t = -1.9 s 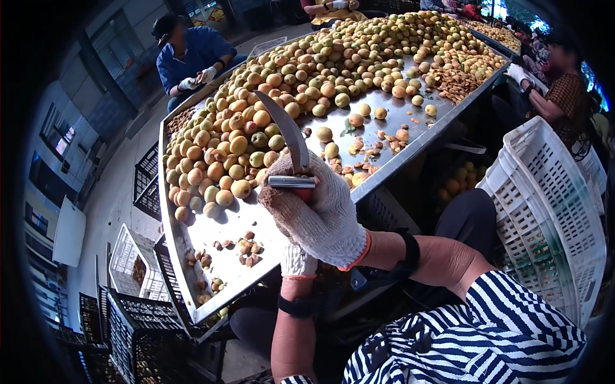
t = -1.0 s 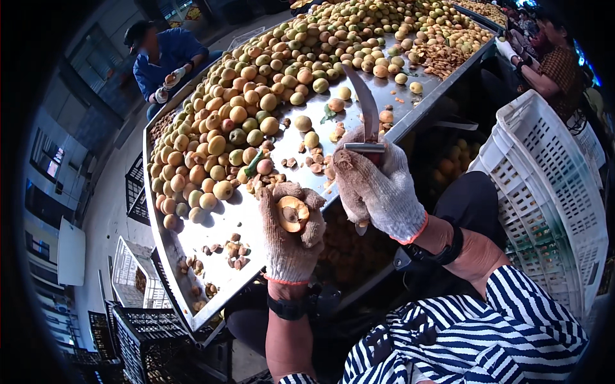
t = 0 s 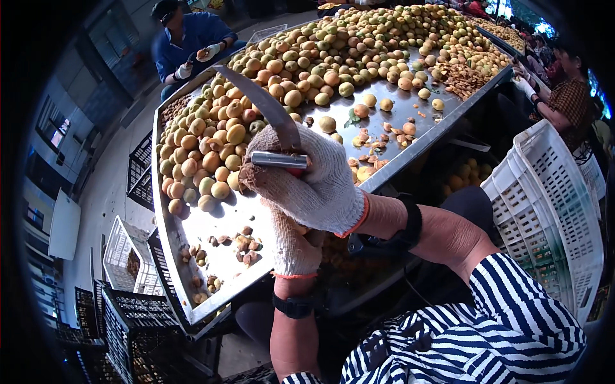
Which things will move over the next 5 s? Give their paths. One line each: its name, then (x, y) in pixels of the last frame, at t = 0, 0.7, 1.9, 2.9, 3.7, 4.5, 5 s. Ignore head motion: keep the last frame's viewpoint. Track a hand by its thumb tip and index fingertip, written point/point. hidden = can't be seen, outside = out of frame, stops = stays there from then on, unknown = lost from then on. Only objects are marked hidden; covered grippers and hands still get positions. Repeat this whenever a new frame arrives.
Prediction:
curved knife with red handle: (290, 154) (217, 144) (376, 122) (334, 197) (314, 198) (329, 199) (325, 195)
yellow apricot with red blush: (236, 180) (236, 180) (234, 184) (275, 194) (281, 186) (278, 194) (291, 188)
left hand: (317, 212)/(287, 187) (221, 191)/(237, 187) (228, 196)/(221, 176) (280, 196)/(268, 173) (262, 194)/(263, 165) (291, 204)/(272, 173) (294, 197)/(288, 171)
right hand: (246, 179)/(254, 153) (200, 160)/(200, 163) (358, 133)/(352, 138) (327, 208)/(312, 179) (310, 208)/(300, 187) (328, 218)/(301, 190) (321, 209)/(306, 183)

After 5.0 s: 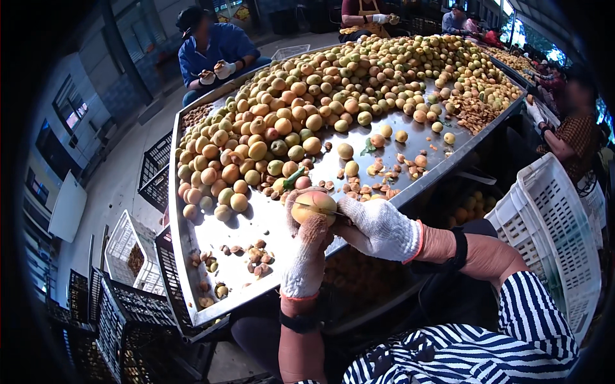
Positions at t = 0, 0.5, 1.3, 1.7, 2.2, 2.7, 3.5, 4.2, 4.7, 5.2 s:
curved knife with red handle: (344, 218) (329, 222) (326, 218) (353, 239) (343, 196) (366, 192) (353, 250) (392, 128) (365, 151) (336, 138)
yellow apricot with red blush: (313, 208) (300, 214) (300, 213) (317, 219) (322, 219) (345, 230) (330, 235) (319, 230) (328, 236) (325, 232)
left hand: (318, 216)/(312, 192) (309, 214)/(300, 197) (310, 232)/(305, 206) (312, 229)/(310, 209) (323, 226)/(313, 206) (334, 236)/(332, 215) (307, 222)/(324, 213) (285, 209)/(304, 204) (304, 212)/(317, 198) (295, 203)/(312, 195)
right hand: (339, 230)/(328, 205) (332, 236)/(324, 218) (329, 232)/(329, 247) (347, 265)/(348, 252) (342, 245)/(342, 196) (362, 206)/(367, 223) (352, 248)/(344, 233) (347, 139)/(339, 140) (326, 157)/(321, 157) (310, 130)/(308, 148)

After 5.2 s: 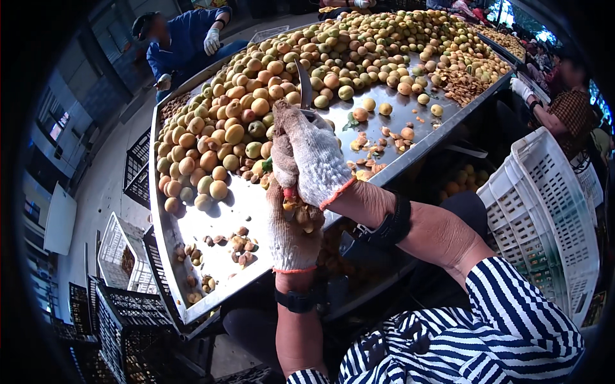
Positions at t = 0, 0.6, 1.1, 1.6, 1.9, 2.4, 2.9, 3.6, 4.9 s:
curved knife with red handle: (307, 111) (292, 209) (312, 204) (366, 100) (362, 114) (340, 138) (308, 196) (310, 200) (287, 191)
yellow apricot with red blush: (304, 215) (268, 198) (282, 186) hidden hidden hidden hidden hidden hidden
yellow-green apricot: hidden hidden hidden hidden (227, 139) (253, 124) (265, 188) (273, 192) (267, 185)
left hand: (269, 186)/(287, 176) (247, 188)/(265, 174) (264, 170)/(286, 157) (250, 145)/(253, 144) (226, 142)/(219, 133) (263, 137)/(255, 118) (291, 199)/(265, 170) (287, 199)/(242, 159) (243, 178)/(255, 169)
right hand: (278, 105)/(277, 125) (287, 220)/(282, 202) (310, 204)/(300, 181) (358, 108)/(349, 110) (361, 121)/(348, 130) (343, 149)/(334, 143) (304, 210)/(300, 188) (305, 210)/(301, 189) (291, 208)/(289, 194)

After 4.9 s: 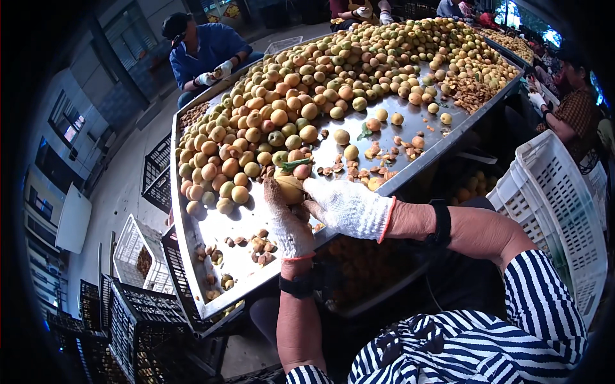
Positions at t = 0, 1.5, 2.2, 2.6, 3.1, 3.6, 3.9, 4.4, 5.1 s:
curved knife with red handle: (307, 195) (298, 192) (321, 164) (346, 157) (352, 155) (321, 85) (303, 128) (291, 124) (254, 160)
yellow-green apricot: (288, 189) (279, 193) (310, 195) (298, 211) (291, 204) (295, 205) (304, 212) (315, 216) (246, 205)
left hand: (266, 183)/(278, 175) (277, 205)/(273, 192) (307, 204)/(295, 183) (297, 212)/(291, 190) (267, 203)/(290, 183) (263, 190)/(291, 181) (299, 196)/(302, 186) (326, 210)/(305, 188) (215, 201)/(230, 190)
right hand: (310, 211)/(309, 198) (298, 208)/(288, 197) (315, 200)/(318, 166) (337, 162)/(330, 178) (338, 179)/(335, 161) (297, 90)/(285, 106) (272, 140)/(271, 134) (277, 128)/(272, 139) (243, 178)/(249, 171)

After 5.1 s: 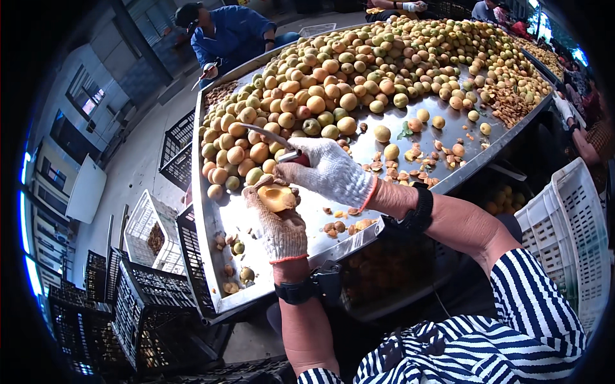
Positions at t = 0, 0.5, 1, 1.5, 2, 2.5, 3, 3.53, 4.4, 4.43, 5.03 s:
curved knife with red handle: (293, 152) (312, 166) (293, 185) (331, 151) (426, 144) (412, 170) (378, 224) (364, 216) (347, 205) (350, 206) (364, 202)
yellow-green apricot: (276, 198) (277, 199) (273, 198) (303, 222) hidden hidden hidden hidden hidden hidden hidden
yellow-orange apricot: (253, 196) (253, 196) (253, 196) (253, 196) (233, 180) (283, 182) (336, 218) (319, 210) (315, 205) (319, 206) (331, 201)
left hand: (242, 191)/(259, 179) (243, 194)/(255, 182) (266, 202)/(257, 186) (284, 206)/(289, 190) (234, 182)/(234, 176) (290, 190)/(284, 176) (299, 217)/(329, 194) (267, 206)/(305, 187) (330, 202)/(324, 181) (337, 203)/(328, 182) (354, 202)/(340, 177)
right hand: (279, 171)/(286, 163) (299, 188)/(315, 178) (294, 213)/(310, 221) (328, 169)/(338, 156) (427, 150)/(420, 160) (414, 173)/(402, 182) (374, 238)/(362, 206) (353, 230)/(342, 200) (347, 227)/(342, 208) (350, 227)/(346, 207) (362, 219)/(350, 191)

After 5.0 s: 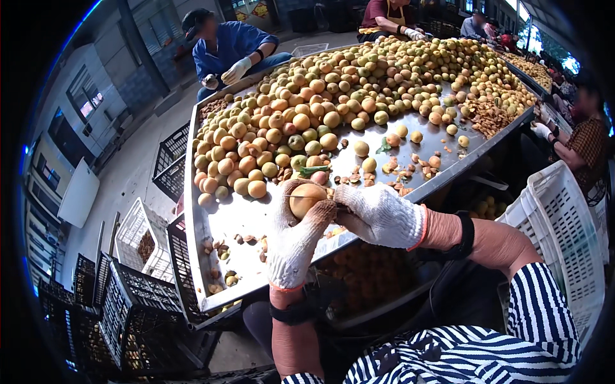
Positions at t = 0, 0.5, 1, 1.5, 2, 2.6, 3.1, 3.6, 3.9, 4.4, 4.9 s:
curved knife with red handle: (338, 204) (332, 201) (327, 212) (329, 227) (345, 223) (334, 244) (342, 238) (326, 198) (326, 187) (347, 162) (356, 156)
yellow-orange apricot: (307, 201) (304, 200) (302, 211) (307, 223) (315, 212) (313, 231) (319, 217) (324, 220) (322, 211) (328, 188) (344, 189)
left hand: (328, 202)/(317, 181) (319, 197)/(313, 184) (310, 205)/(310, 195) (317, 240)/(317, 222) (326, 228)/(315, 190) (324, 253)/(322, 233) (317, 235)/(312, 211) (333, 241)/(333, 231) (313, 217)/(325, 223) (329, 187)/(342, 188) (352, 206)/(347, 185)
right hand: (337, 220)/(326, 194) (333, 216)/(327, 200) (330, 226)/(325, 214) (330, 240)/(316, 225) (341, 239)/(339, 225) (335, 259)/(327, 253) (345, 258)/(358, 265) (328, 241)/(314, 189) (324, 224)/(313, 185) (330, 184)/(337, 171) (341, 166)/(343, 168)

